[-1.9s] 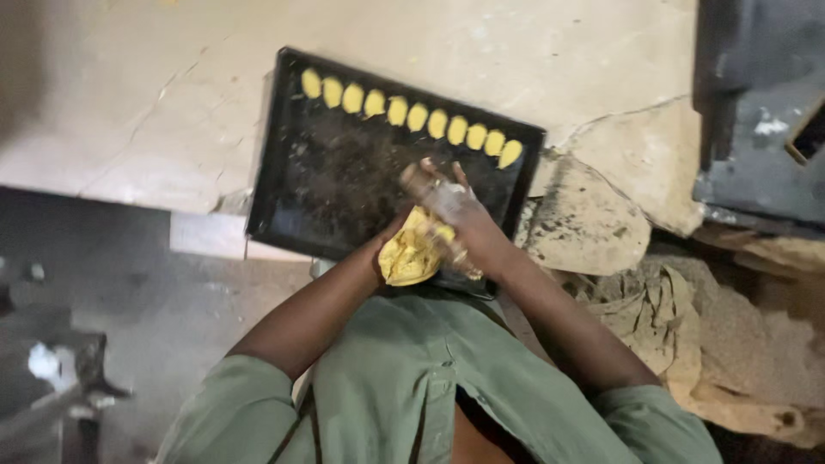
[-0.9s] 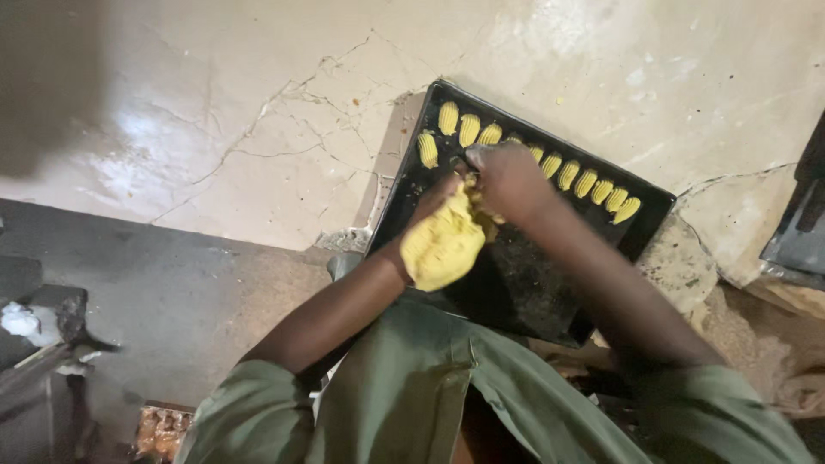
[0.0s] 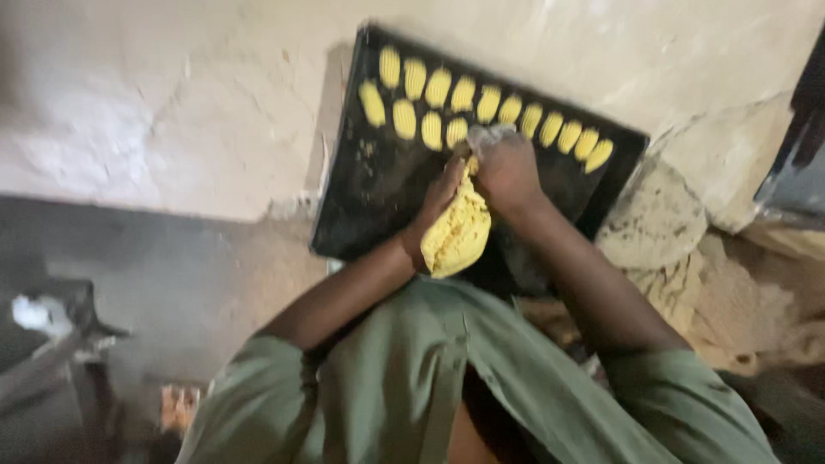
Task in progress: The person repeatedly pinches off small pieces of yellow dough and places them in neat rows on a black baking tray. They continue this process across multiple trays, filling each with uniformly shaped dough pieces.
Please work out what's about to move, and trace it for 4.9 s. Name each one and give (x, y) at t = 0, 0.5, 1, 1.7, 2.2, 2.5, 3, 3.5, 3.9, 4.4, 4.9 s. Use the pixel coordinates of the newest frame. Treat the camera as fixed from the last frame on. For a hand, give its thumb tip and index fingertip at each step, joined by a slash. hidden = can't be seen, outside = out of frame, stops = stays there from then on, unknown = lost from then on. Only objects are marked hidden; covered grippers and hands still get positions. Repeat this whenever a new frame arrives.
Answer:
handful of yellow dough: (456, 232) (475, 236) (497, 229) (523, 246) (516, 257) (529, 241) (510, 241) (487, 273) (439, 252) (464, 247) (646, 252)
metal piping nozzle: hidden hidden hidden hidden hidden hidden hidden (514, 192) (490, 168) (516, 155) (759, 152)
left hand: (461, 160)/(483, 163) (487, 165)/(512, 177) (518, 157)/(545, 169) (532, 174)/(552, 180) (546, 191)/(563, 199) (566, 181)/(587, 195) (518, 178)/(548, 181) (500, 193)/(541, 197) (472, 170)/(509, 175) (515, 153)/(527, 175) (710, 213)/(802, 184)
right hand: (484, 151)/(483, 138) (512, 167)/(511, 165) (534, 199)/(530, 189) (555, 197)/(558, 184) (559, 205)/(566, 199) (582, 205)/(587, 202) (565, 236)/(578, 180) (539, 242)/(571, 206) (485, 246)/(517, 178) (516, 258)/(578, 199) (674, 295)/(690, 190)

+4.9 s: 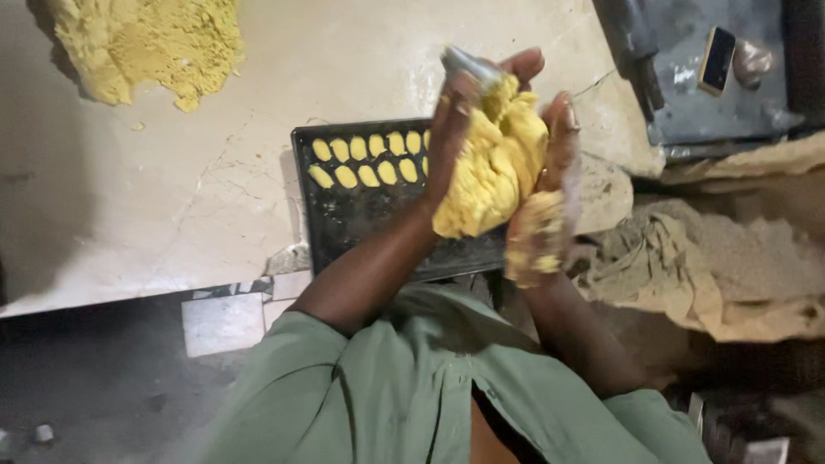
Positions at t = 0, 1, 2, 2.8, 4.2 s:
handful of yellow dough: (490, 168) (376, 294) (362, 266) (398, 277) (451, 259)
metal piping nozzle: (470, 72) (357, 238) (344, 213) (383, 221) hidden
left hand: (461, 105)/(523, 84) (368, 243)/(383, 241) (339, 221)/(359, 212) (379, 227)/(398, 219) (437, 209)/(458, 206)
right hand: (527, 189)/(518, 134) (432, 186)/(448, 136) (367, 225)/(357, 212) (396, 223)/(381, 215) (454, 218)/(449, 206)

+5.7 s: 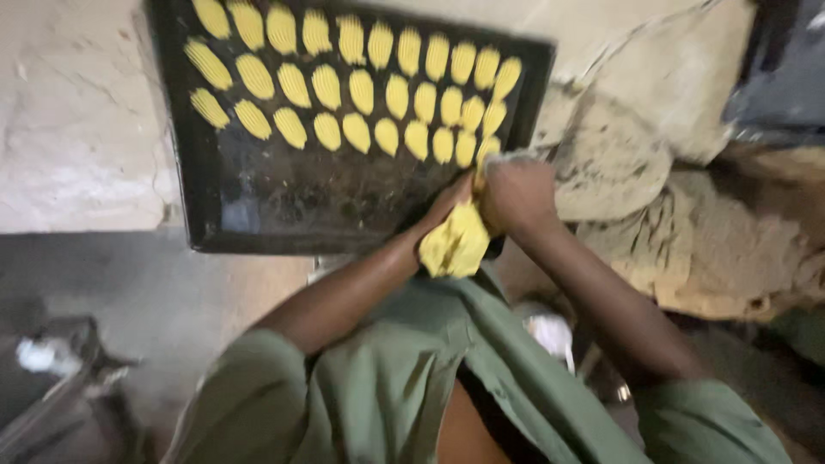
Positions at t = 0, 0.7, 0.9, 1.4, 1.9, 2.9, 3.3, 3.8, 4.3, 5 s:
handful of yellow dough: (456, 238) (405, 212) (398, 230) (379, 242) (358, 235) (404, 263) (346, 241) (270, 204) (299, 208) (350, 236)
metal piping nozzle: hidden (409, 128) (412, 130) (448, 78) (387, 147) (439, 203) (354, 171) (243, 132) (280, 130) (341, 160)
left hand: (480, 177)/(498, 180) (389, 131)/(433, 135) (413, 132)/(443, 130) (389, 94)/(494, 87) (382, 161)/(420, 161) (436, 206)/(460, 221) (372, 189)/(384, 183) (222, 144)/(250, 134) (283, 137)/(308, 135) (343, 168)/(362, 164)
right hand: (489, 191)/(496, 180) (479, 194)/(461, 143) (433, 208)/(443, 139) (385, 226)/(452, 105) (428, 175)/(435, 128) (486, 212)/(520, 148) (456, 142)/(472, 96) (279, 130)/(256, 116) (301, 149)/(279, 130) (365, 186)/(350, 161)

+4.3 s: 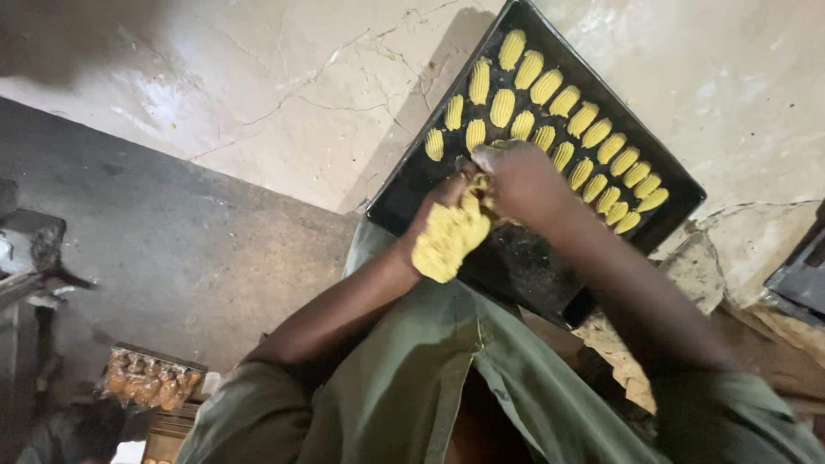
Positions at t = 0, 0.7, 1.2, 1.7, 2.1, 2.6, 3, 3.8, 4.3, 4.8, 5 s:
handful of yellow dough: (451, 236) (471, 271) (490, 264) (515, 280) (525, 283) (529, 297) (537, 292) (545, 289) (497, 256) (473, 282) (480, 275)
metal piping nozzle: (467, 168) (490, 206) hidden hidden hidden hidden hidden (557, 201) (556, 177) (554, 247) (549, 230)
left hand: (464, 173)/(483, 179) (489, 213)/(505, 216) (503, 210)/(517, 217) (526, 222)/(536, 233) (539, 229)/(552, 236) (555, 239)/(569, 246) (577, 241)/(591, 254) (555, 212)/(554, 210) (550, 180)/(561, 188) (542, 281)/(536, 233) (562, 249)/(559, 235)
right hand: (480, 191)/(472, 169) (503, 236)/(499, 211) (532, 231)/(526, 218) (545, 234)/(547, 225) (556, 246)/(558, 239) (566, 265)/(575, 252) (590, 262)/(596, 262) (592, 324)/(607, 267) (550, 269)/(600, 222) (552, 240)/(583, 186) (585, 258)/(613, 214)

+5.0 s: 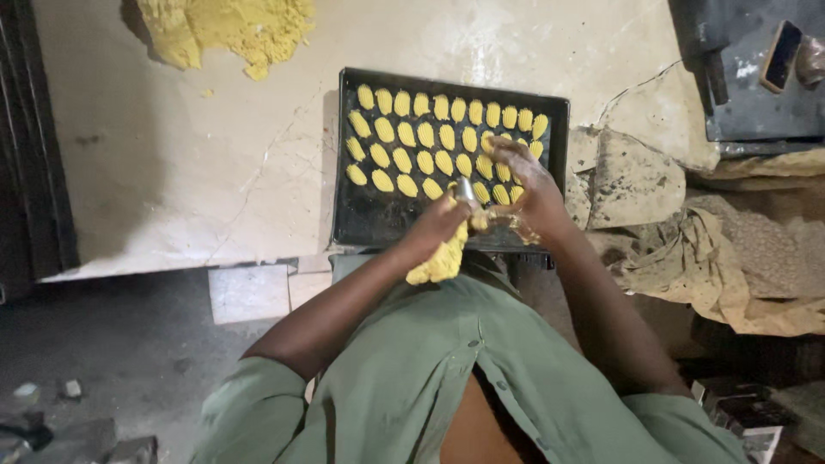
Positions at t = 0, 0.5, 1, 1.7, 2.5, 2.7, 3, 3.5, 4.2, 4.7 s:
handful of yellow dough: (441, 255) (478, 254) (443, 263) (398, 232) (437, 245) (451, 256) (471, 252) (495, 259) (524, 257) (534, 263)
metal piping nozzle: (465, 193) (485, 194) (432, 217) (356, 192) (398, 206) hidden hidden hidden hidden hidden
left hand: (476, 197)/(481, 195) (496, 195)/(504, 201) (412, 219)/(449, 216) (363, 187)/(377, 193) (406, 209)/(420, 202) (427, 219)/(432, 204) (438, 210)/(454, 216) (458, 220)/(475, 227) (484, 223)/(502, 217) (506, 224)/(527, 215)
right hand: (491, 192)/(494, 154) (521, 166)/(501, 167) (492, 193)/(498, 156) (364, 195)/(363, 186) (408, 204)/(403, 199) (426, 211)/(423, 204) (431, 207)/(430, 200) (471, 217)/(463, 211) (495, 217)/(491, 211) (511, 220)/(508, 213)

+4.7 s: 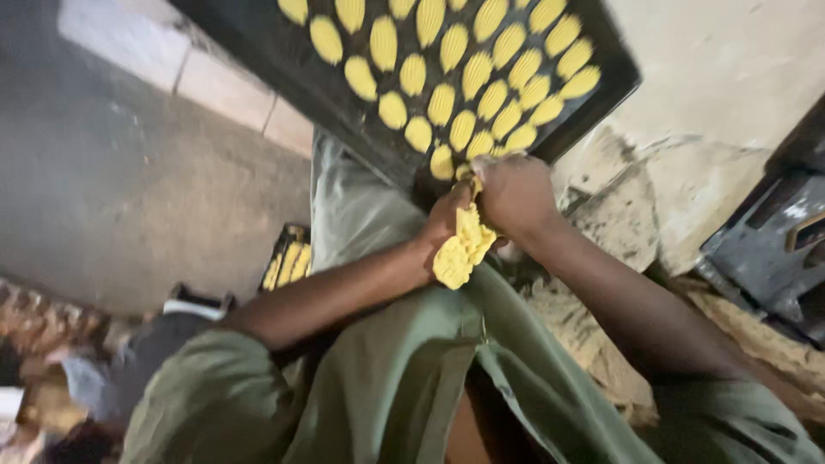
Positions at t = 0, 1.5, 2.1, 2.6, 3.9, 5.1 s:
handful of yellow dough: (464, 245) (362, 115) (477, 130) (463, 212) (361, 120) (433, 181)
metal piping nozzle: hidden (455, 50) (529, 68) (502, 142) hidden hidden
left hand: (472, 183)/(498, 190) (451, 33)/(467, 68) (521, 33)/(552, 85) (505, 160)/(514, 160) (327, 53)/(363, 55) (393, 126)/(421, 135)
right hand: (480, 184)/(483, 175) (370, 113)/(465, 18) (556, 109)/(617, 54) (567, 114)/(559, 66) (370, 68)/(360, 42) (407, 121)/(407, 111)

